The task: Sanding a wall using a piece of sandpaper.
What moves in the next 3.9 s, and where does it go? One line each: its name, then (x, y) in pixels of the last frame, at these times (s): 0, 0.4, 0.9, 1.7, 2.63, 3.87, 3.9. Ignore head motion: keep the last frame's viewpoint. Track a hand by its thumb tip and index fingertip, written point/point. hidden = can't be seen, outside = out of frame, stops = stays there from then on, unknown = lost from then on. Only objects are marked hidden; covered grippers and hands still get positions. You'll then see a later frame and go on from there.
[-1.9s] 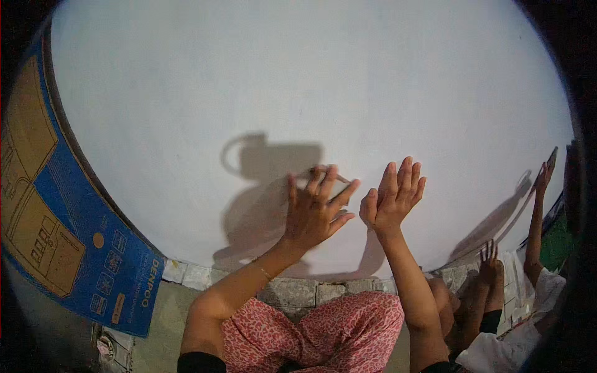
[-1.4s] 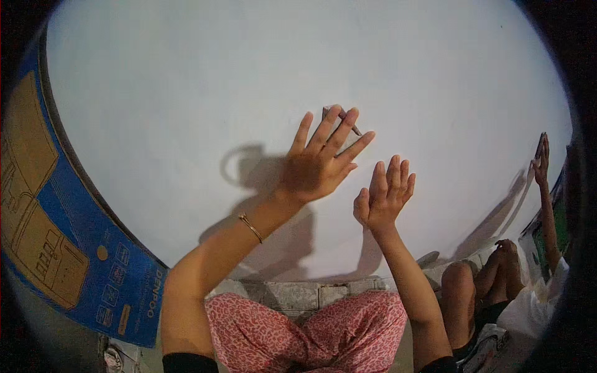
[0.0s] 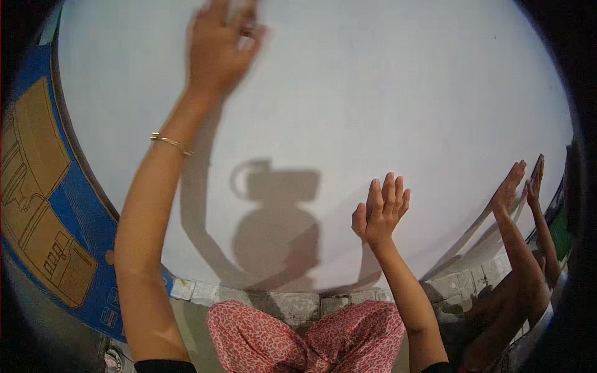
folded piece of sandpaper: (243, 17) (120, 111) (363, 148) (328, 146) (421, 71) (448, 208) (446, 214)
left hand: (266, 36)/(262, 1) (136, 95)/(119, 97) (367, 181)/(384, 153) (339, 185)/(299, 154) (322, 173)/(291, 142) (300, 229)/(289, 208) (295, 236)/(286, 217)
right hand: (366, 202)/(377, 178) (365, 203)/(374, 179) (362, 202)/(374, 179) (336, 185)/(326, 150) (412, 114)/(414, 80) (463, 219)/(459, 209) (463, 229)/(455, 218)

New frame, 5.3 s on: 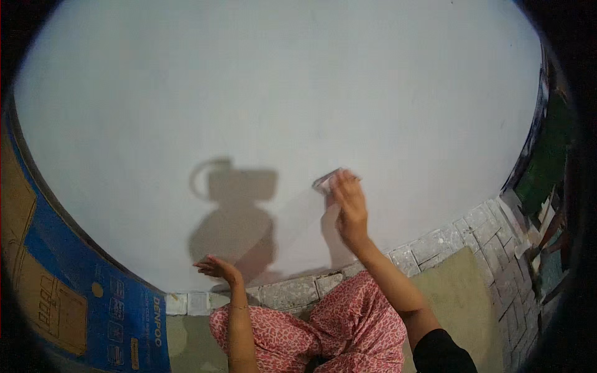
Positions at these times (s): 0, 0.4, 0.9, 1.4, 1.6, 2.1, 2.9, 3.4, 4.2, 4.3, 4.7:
folded piece of sandpaper: (334, 183) (354, 197) (350, 153) (267, 45) outside outside (487, 127) (359, 177) (417, 225) (389, 235) (402, 202)
left hand: (205, 255)/(192, 264) (209, 258)/(195, 264) (212, 253)/(196, 260) (211, 252)/(196, 259) (209, 255)/(194, 259) (212, 253)/(199, 260) (219, 250)/(202, 254) (214, 252)/(196, 259) (208, 255)/(195, 264) (202, 258)/(189, 268) (211, 258)/(196, 267)
right hand: (343, 200)/(333, 180) (357, 213)/(347, 197) (340, 178)/(347, 149) (282, 81)/(267, 37) outside (296, 29)/outside (483, 120)/(487, 119) (347, 201)/(367, 177) (419, 219)/(406, 221) (407, 220)/(393, 224) (386, 210)/(400, 200)

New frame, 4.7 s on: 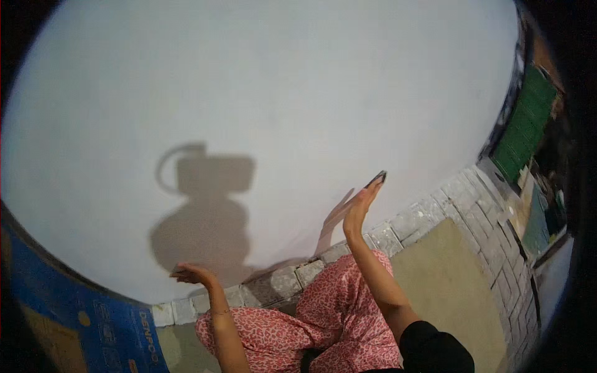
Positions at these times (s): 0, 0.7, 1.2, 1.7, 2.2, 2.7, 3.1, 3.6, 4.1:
folded piece of sandpaper: (376, 180) (263, 153) (213, 163) (143, 116) (96, 170) (64, 168) (145, 240) (142, 262) (128, 180)
left hand: (181, 262)/(169, 273) (190, 255)/(171, 269) (226, 206)/(191, 194) (236, 219)/(206, 212) (236, 221)/(207, 212) (237, 221)/(208, 212) (243, 220)/(220, 210) stops
right hand: (359, 190)/(373, 178) (253, 197)/(249, 162) (229, 198)/(211, 164) (172, 186)/(146, 153) (135, 216)/(103, 195) (97, 203)/(76, 182) (174, 253)/(151, 245) (165, 275)/(140, 264) (164, 223)/(136, 201)

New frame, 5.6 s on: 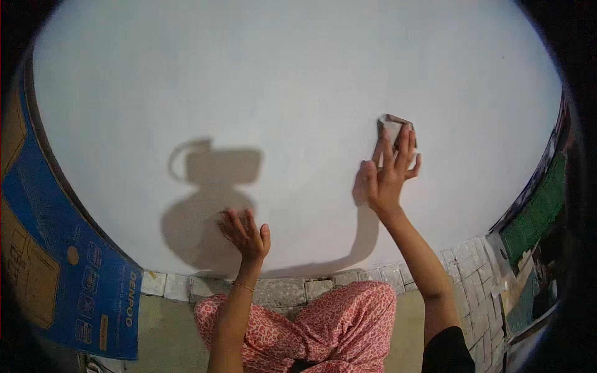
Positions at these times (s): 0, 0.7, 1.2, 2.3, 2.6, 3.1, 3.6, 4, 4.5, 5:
folded piece of sandpaper: (396, 132) (359, 55) (242, 119) (430, 137) (294, 196) (399, 195) (328, 209) (376, 207) (370, 212) (351, 254)
right hand: (364, 163)/(380, 133) (316, 98)/(326, 60) (246, 165)/(236, 133) (401, 154)/(423, 135) (291, 223)/(292, 197) (374, 210)/(396, 193) (310, 233)/(317, 208) (354, 226)/(367, 207) (362, 222)/(366, 216) (358, 262)/(360, 255)

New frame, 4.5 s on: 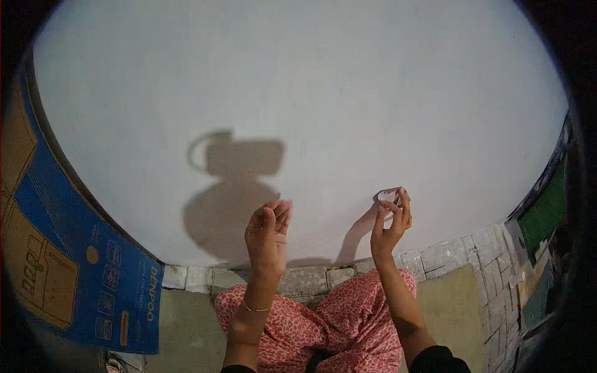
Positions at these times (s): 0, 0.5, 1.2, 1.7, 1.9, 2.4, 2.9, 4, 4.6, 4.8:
folded piece of sandpaper: (389, 198) (371, 241) (362, 242) (367, 243) (368, 246) (372, 249) (373, 256) (368, 262) stops
left hand: (262, 214)/(271, 199) (251, 208)/(263, 206) (289, 214)/(274, 204) unknown
right hand: (381, 208)/(386, 202) (378, 249)/(380, 242) (372, 247)/(376, 236) (372, 251)/(381, 236) (374, 253)/(382, 239) (377, 256)/(384, 243) (378, 258)/(382, 248) (374, 262)/(375, 258) stops

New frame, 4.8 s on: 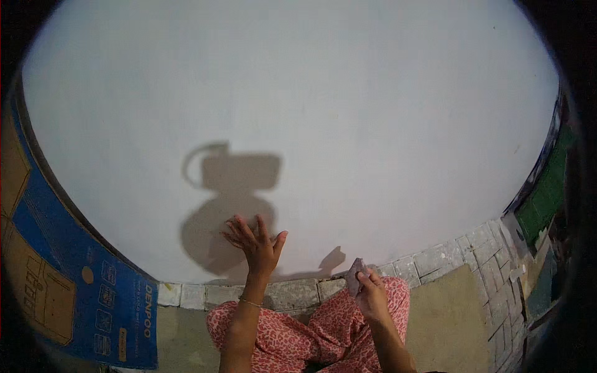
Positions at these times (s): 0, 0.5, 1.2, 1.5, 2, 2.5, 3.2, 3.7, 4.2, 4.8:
folded piece of sandpaper: (354, 277) (369, 266) (410, 77) (322, 88) outside (431, 16) (304, 124) (256, 183) (270, 107) outside
right hand: (361, 275)/(360, 269) (374, 263)/(372, 256) (401, 116)/(403, 83) (337, 130)/(316, 96) outside (432, 50)/(428, 22) (328, 156)/(301, 129) (278, 209)/(247, 186) outside (336, 41)/(320, 5)

